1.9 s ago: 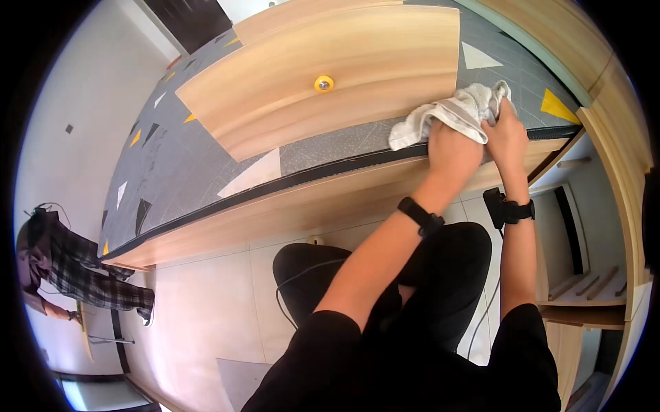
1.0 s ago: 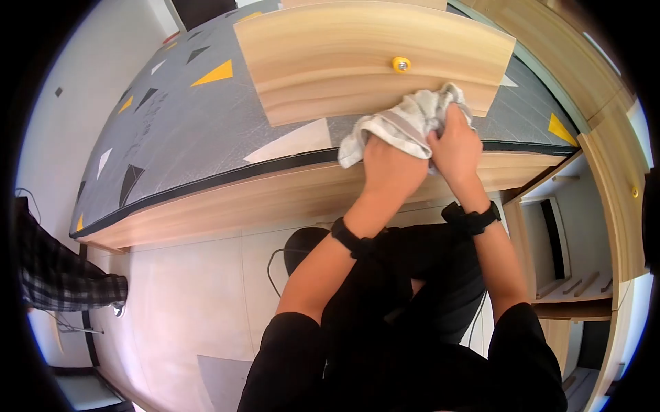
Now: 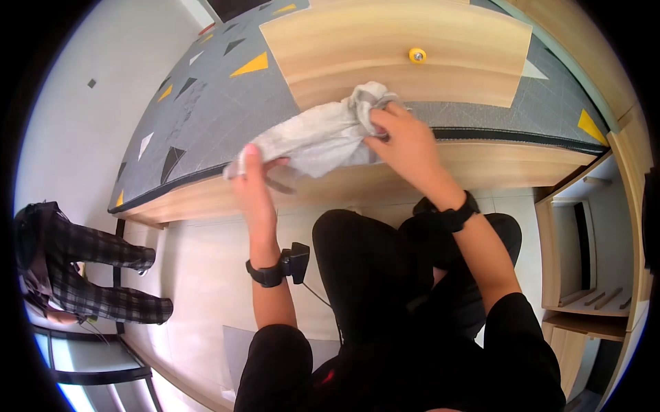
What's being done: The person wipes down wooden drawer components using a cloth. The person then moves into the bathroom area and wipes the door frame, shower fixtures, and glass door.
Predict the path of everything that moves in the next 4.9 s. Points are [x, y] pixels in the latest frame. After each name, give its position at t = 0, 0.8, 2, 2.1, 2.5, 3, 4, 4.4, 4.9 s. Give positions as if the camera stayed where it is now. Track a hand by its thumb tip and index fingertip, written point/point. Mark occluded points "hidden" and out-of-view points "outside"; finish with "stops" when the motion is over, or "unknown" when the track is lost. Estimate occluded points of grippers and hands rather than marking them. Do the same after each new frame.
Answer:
white cloth with grey stripes: [320, 137] [414, 153] [395, 130] [396, 125] [428, 111] [397, 130] [349, 99] [479, 112] [475, 110]
left hand: [238, 140]/[265, 135] [317, 95]/[354, 125] [288, 89]/[294, 89] [268, 80]/[279, 73] [236, 65]/[249, 49] [352, 114]/[314, 92] [333, 130]/[320, 111] [487, 136]/[490, 106] [470, 129]/[464, 105]
right hand: [374, 135]/[380, 123] [507, 131]/[505, 133] [492, 130]/[495, 118] [515, 118]/[515, 109] [591, 93]/[590, 82] [444, 119]/[453, 86] [337, 127]/[333, 104] [501, 122]/[498, 109] [478, 117]/[477, 102]

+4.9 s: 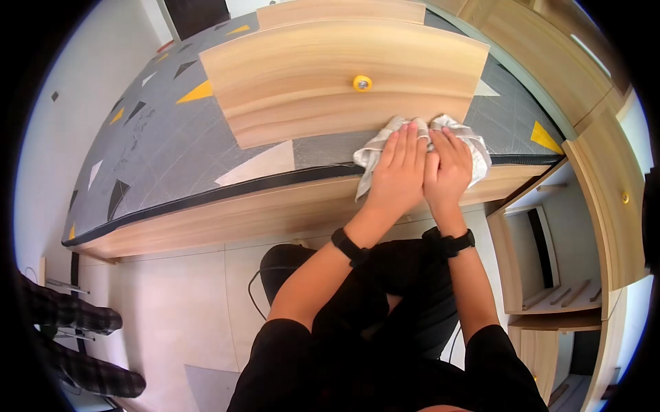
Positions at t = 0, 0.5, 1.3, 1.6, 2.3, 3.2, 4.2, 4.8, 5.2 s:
white cloth with grey stripes: [426, 142] [286, 157] [311, 196] [345, 203] [338, 138] [340, 149] [277, 159] [428, 150] [399, 149]
left hand: [420, 161]/[414, 137] [294, 178]/[275, 155] [181, 185]/[175, 173] [203, 175]/[207, 169] [224, 126]/[223, 122] [313, 163]/[312, 140] [243, 169]/[243, 151] [402, 159]/[403, 138] [366, 165]/[367, 143]
right hand: [429, 149]/[428, 133] [309, 160]/[307, 135] [466, 133]/[464, 119] [481, 153]/[475, 144] [456, 113]/[450, 102] [384, 152]/[374, 131] [319, 156]/[318, 142] [464, 150]/[461, 137] [422, 149]/[425, 132]

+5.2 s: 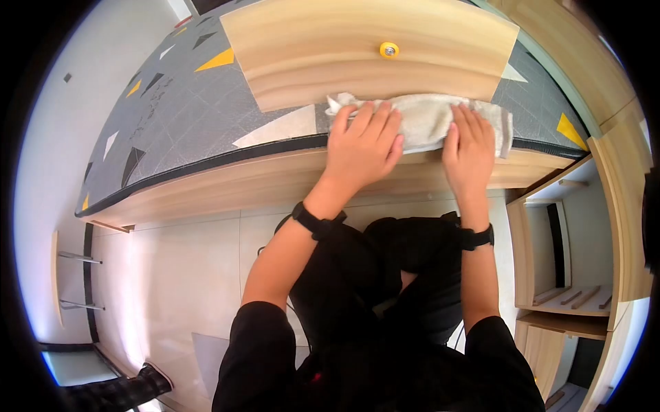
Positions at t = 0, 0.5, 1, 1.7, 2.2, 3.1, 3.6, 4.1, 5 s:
white cloth with grey stripes: [423, 122] [297, 132] [314, 126] [316, 126] [323, 135] [392, 153] [418, 185] [419, 195] [421, 165]
white drawer with wood front and yellow knob: [371, 49] [371, 49] [365, 43] [366, 32] [386, 72] [386, 72] [386, 72] [394, 92] [394, 75]
left hand: [388, 134]/[390, 113] [244, 158]/[240, 136] [332, 136]/[321, 112] [335, 130]/[300, 114] [322, 147]/[300, 128] [370, 146]/[371, 162] [435, 213]/[423, 212] [372, 151]/[373, 153] [423, 229]/[408, 187]
right hand: [446, 124]/[449, 107] [361, 126]/[364, 106] [376, 55]/[394, 40] [384, 24]/[397, 15] [372, 142]/[352, 113] [425, 133]/[409, 127] [441, 156]/[420, 152] [455, 174]/[437, 167] [430, 185]/[424, 180]

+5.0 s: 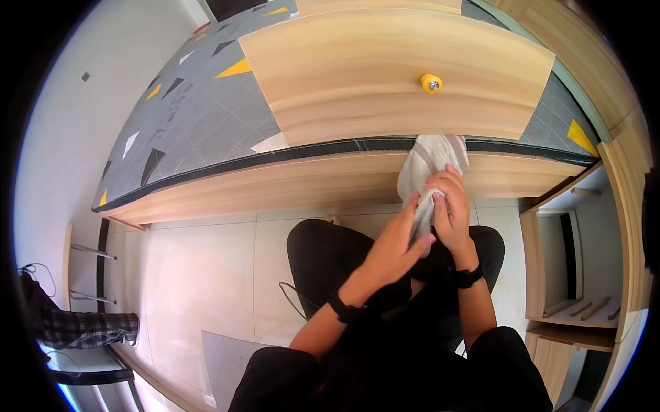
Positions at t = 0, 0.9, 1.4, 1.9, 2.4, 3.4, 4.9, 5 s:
white cloth with grey stripes: [428, 170] [435, 191] [442, 207] [424, 256] [421, 237] [303, 126] [391, 205] [393, 213]
left hand: [430, 233]/[416, 191] [426, 247]/[434, 210] [407, 159]/[409, 130] [412, 137]/[406, 108] [396, 245]/[393, 216] [284, 145]/[273, 131] [365, 208]/[366, 204] [359, 209]/[363, 204]
right hand: [436, 190]/[430, 185] [463, 179]/[454, 190] [479, 176]/[472, 194] [447, 220]/[446, 221] [444, 209]/[447, 202] [306, 146]/[305, 125] [412, 215]/[413, 204] [418, 217]/[417, 204]

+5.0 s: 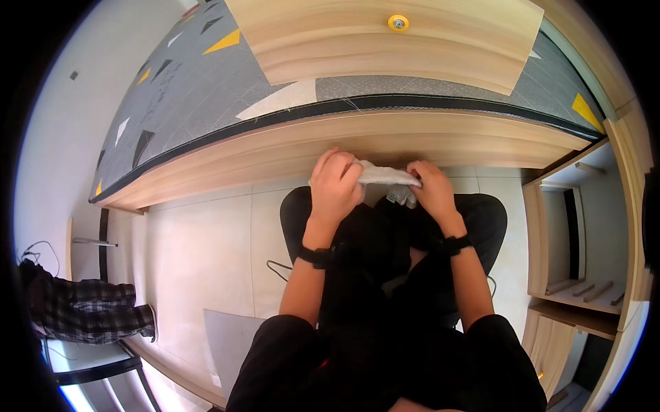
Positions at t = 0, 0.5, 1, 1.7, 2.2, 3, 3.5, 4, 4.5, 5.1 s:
white cloth with grey stripes: [388, 177] [375, 94] [365, 90] [388, 122] outside [407, 47] [407, 82] [412, 117] outside outside
left hand: [352, 173]/[355, 167] [284, 73]/[300, 76] [311, 83]/[316, 72] [331, 131]/[335, 114] [360, 26]/outside [375, 76]/[378, 45] [370, 143]/[382, 107] [384, 170]/[386, 129] outside [346, 4]/outside
right hand: [416, 182]/[414, 169] [504, 92]/[485, 65] [434, 104]/[415, 85] [459, 158]/[443, 127] [438, 34]/outside [393, 79]/[401, 65] [404, 115]/[412, 102] [427, 128]/[442, 114] unknown

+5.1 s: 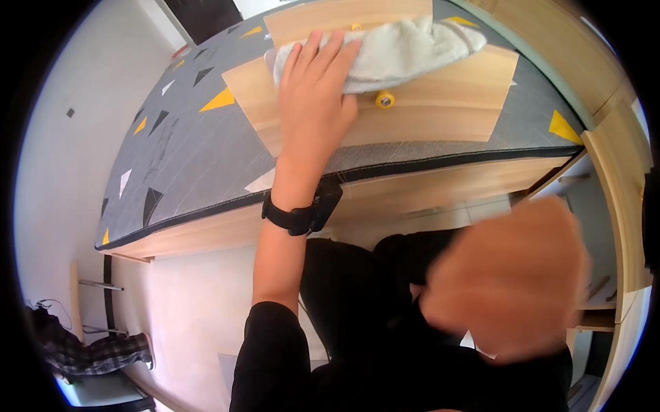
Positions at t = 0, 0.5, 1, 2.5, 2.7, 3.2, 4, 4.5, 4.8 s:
white cloth with grey stripes: [392, 54] [362, 92] [362, 92] [368, 72] [365, 74] [431, 45] [439, 113] [449, 199] [442, 173]
white drawer with wood front and yellow knob: [376, 105] [376, 105] [376, 105] [376, 105] [376, 105] [376, 105] [365, 54] [367, 94] [355, 89]
left hand: [340, 84]/[365, 41] [413, 383]/[422, 384] outside outside outside [409, 52]/outside [396, 122]/[409, 87] [402, 223]/[416, 207] [410, 192]/[419, 177]
right hand: [457, 344]/[452, 328] [552, 380]/[568, 371] unknown

